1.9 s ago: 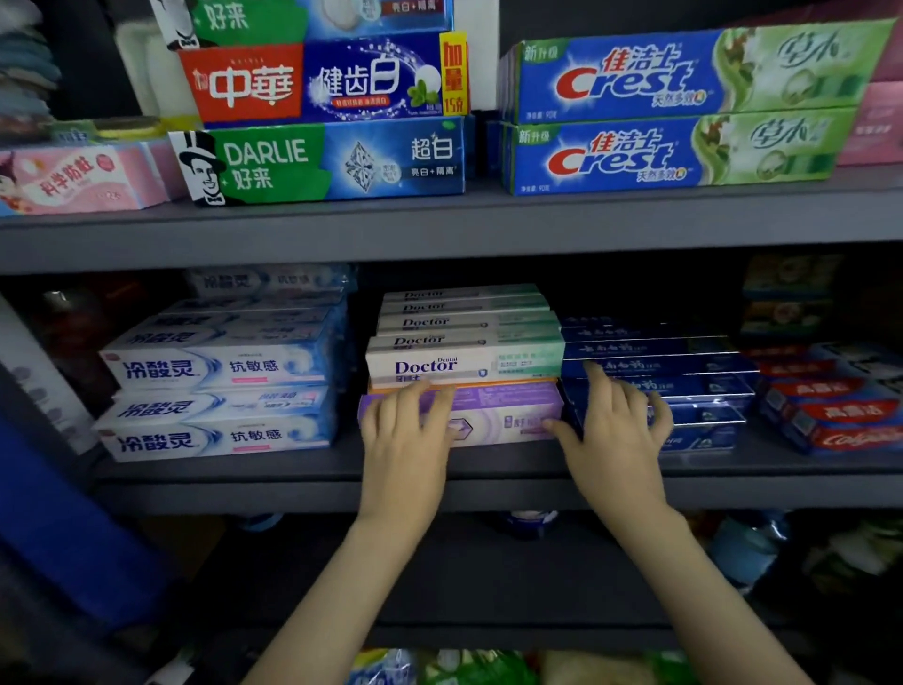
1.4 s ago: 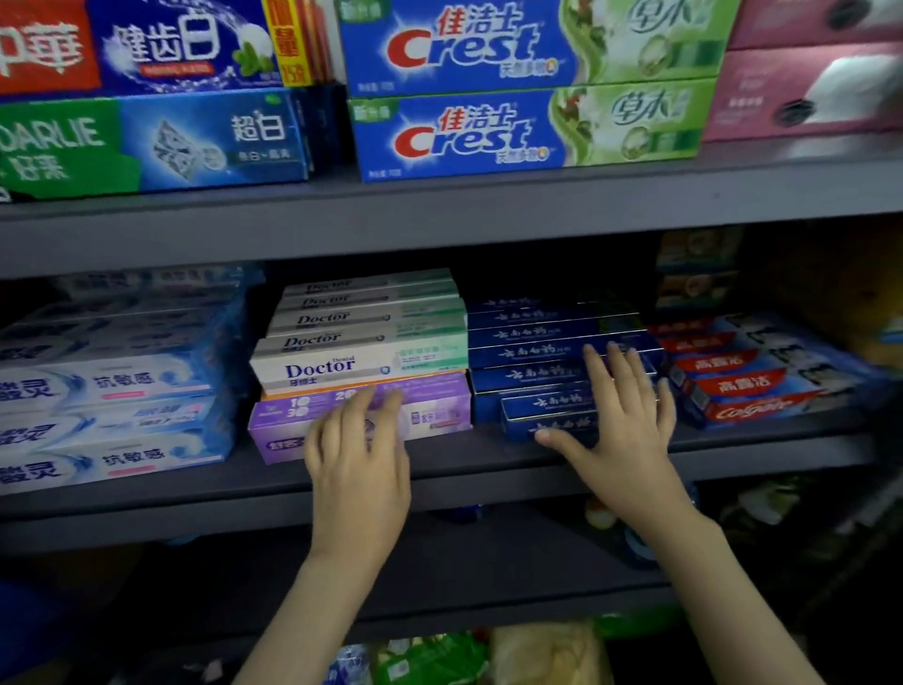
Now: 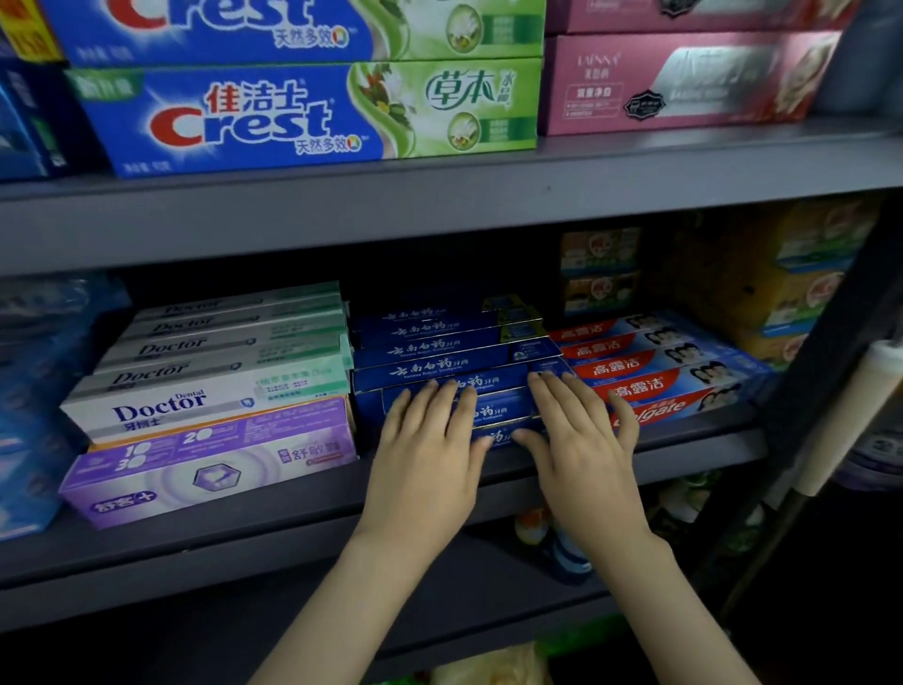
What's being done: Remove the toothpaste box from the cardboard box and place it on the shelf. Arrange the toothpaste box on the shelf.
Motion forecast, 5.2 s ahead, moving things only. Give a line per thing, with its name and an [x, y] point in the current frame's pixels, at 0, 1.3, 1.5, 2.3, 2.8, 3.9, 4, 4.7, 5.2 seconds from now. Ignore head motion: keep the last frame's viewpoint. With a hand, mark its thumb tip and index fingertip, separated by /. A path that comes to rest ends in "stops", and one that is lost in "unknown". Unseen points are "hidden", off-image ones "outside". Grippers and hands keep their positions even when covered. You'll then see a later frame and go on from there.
left hand: [477, 432]/[456, 402] [455, 370]/[436, 334] [459, 369]/[436, 333] [571, 434]/[552, 374] [575, 455]/[548, 389] unknown
right hand: [522, 422]/[538, 376] [442, 342]/[457, 319] [441, 340]/[458, 318] [594, 417]/[599, 365] [607, 445]/[628, 380] unknown

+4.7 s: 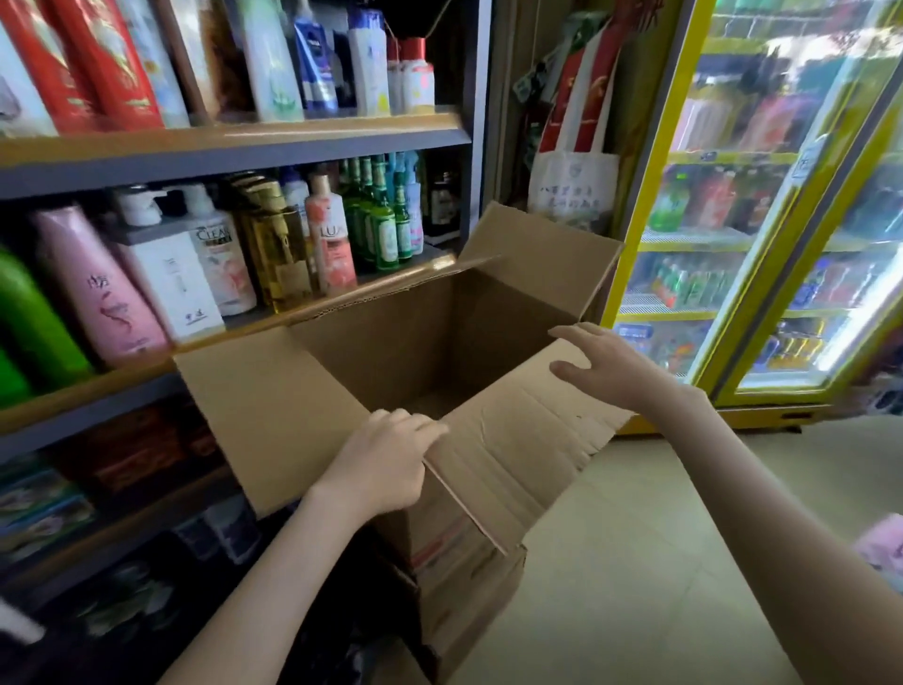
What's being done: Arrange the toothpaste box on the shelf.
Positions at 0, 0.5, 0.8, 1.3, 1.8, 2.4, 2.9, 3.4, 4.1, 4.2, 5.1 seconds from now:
brown cardboard box with red print: [423, 403] [479, 387] [486, 367] [463, 362] [452, 365] [470, 360] [465, 367] [459, 368] [453, 376] [455, 375] [594, 331]
left hand: [422, 446]/[450, 414] [423, 436]/[430, 410] [458, 404]/[424, 380] [394, 353]/[372, 282] [383, 362]/[302, 325] [337, 309]/[292, 302] [460, 326]/[429, 312] [457, 345]/[426, 327] [409, 344]/[345, 349] [411, 347]/[350, 348] [564, 299]/[514, 285]
right hand: [551, 362]/[547, 328] [570, 280]/[547, 294] [600, 204]/[573, 213] [472, 294]/[460, 238] [425, 327]/[411, 301] [408, 355]/[390, 336] [510, 287]/[503, 261] [556, 253]/[577, 220] [485, 317]/[482, 286] [487, 316]/[482, 291] [636, 285]/[631, 266]

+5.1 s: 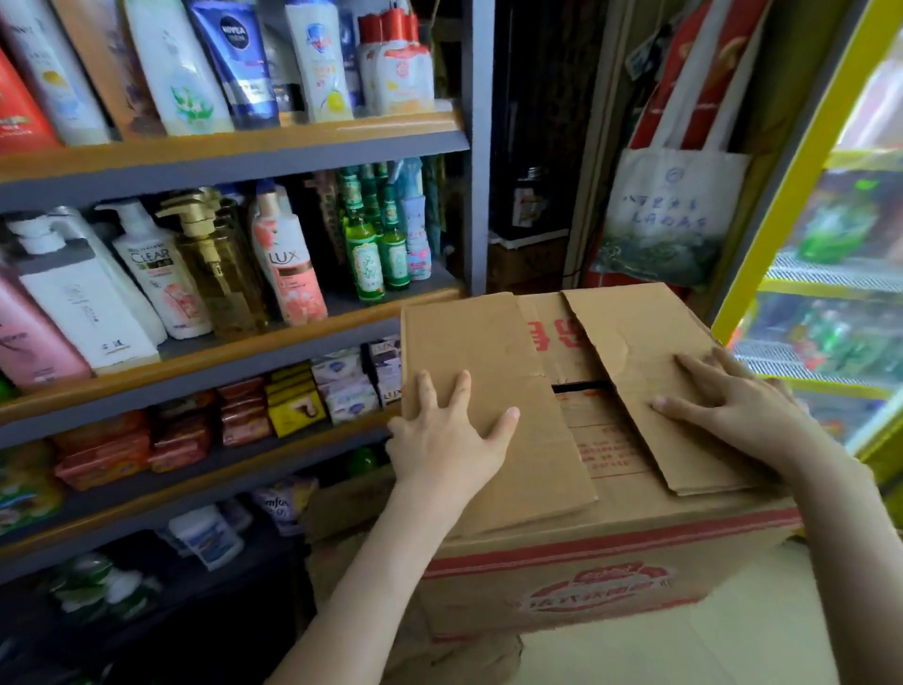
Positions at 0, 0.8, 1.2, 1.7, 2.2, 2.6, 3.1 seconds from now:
brown cardboard box with red print: [586, 445] [848, 523] [890, 514] outside outside outside outside
left hand: [512, 405]/[461, 364] [801, 473]/[749, 427] [835, 486]/[809, 438] outside/[899, 471] outside outside outside
right hand: [654, 397]/[674, 352] outside outside outside outside outside outside

